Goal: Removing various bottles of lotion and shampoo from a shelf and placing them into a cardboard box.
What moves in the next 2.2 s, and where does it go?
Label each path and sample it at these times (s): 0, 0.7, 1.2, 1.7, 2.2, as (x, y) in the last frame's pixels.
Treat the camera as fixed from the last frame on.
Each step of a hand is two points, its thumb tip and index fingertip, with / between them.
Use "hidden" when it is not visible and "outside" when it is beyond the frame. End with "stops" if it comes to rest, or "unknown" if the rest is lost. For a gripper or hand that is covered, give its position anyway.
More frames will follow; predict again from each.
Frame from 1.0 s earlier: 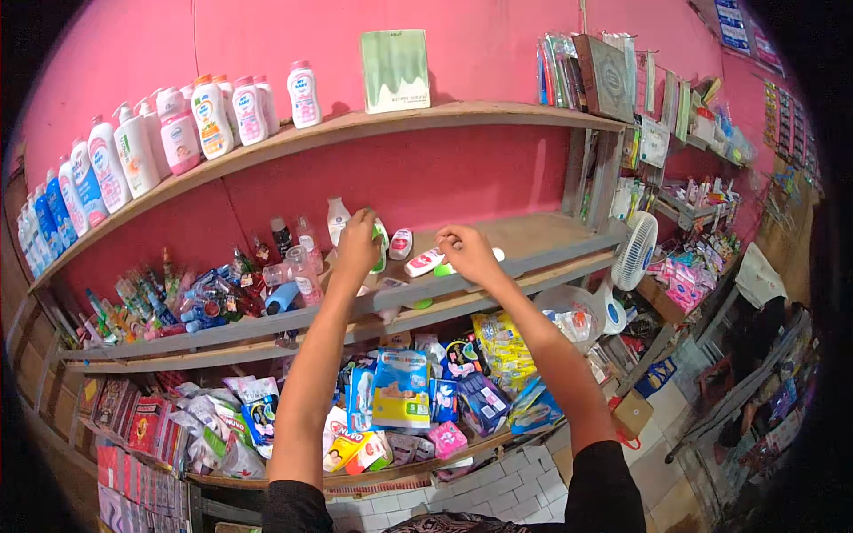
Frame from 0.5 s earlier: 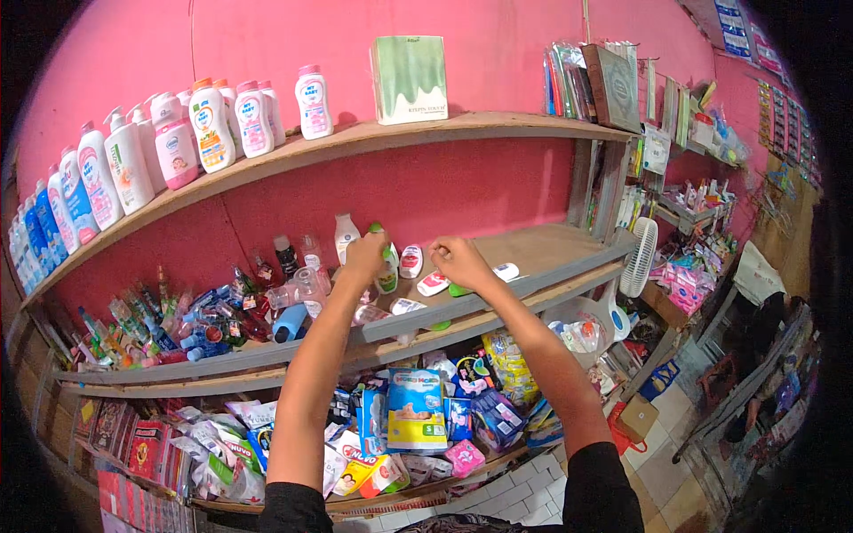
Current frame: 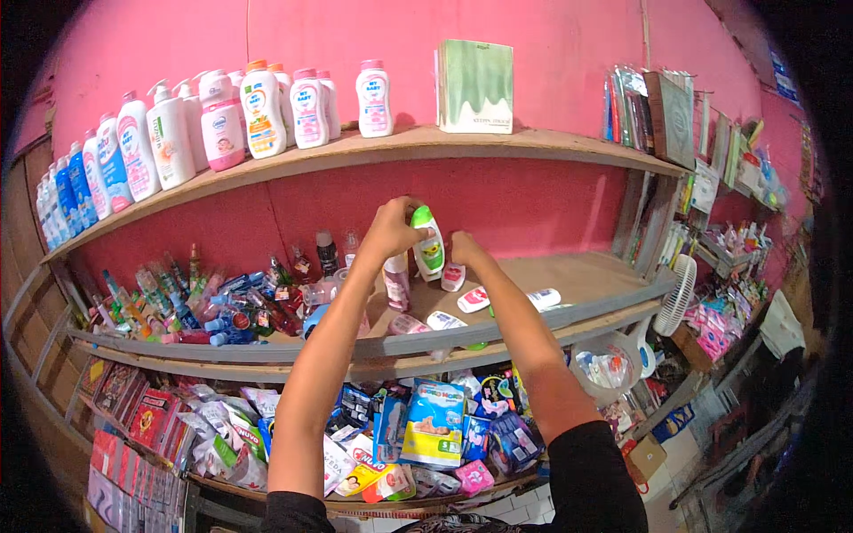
white bottle with green cap and label: (428, 244) (408, 238) (358, 278) (228, 499) outside
white bottle with green cap and label: hidden (452, 249) (418, 249) (228, 454) outside
left hand: (433, 232)/(422, 209) (400, 212)/(381, 208) (340, 247)/(355, 249) (200, 489)/(213, 483) outside
right hand: (448, 251)/(452, 243) (439, 245)/(442, 245) (421, 234)/(412, 248) (224, 449)/(225, 448) outside

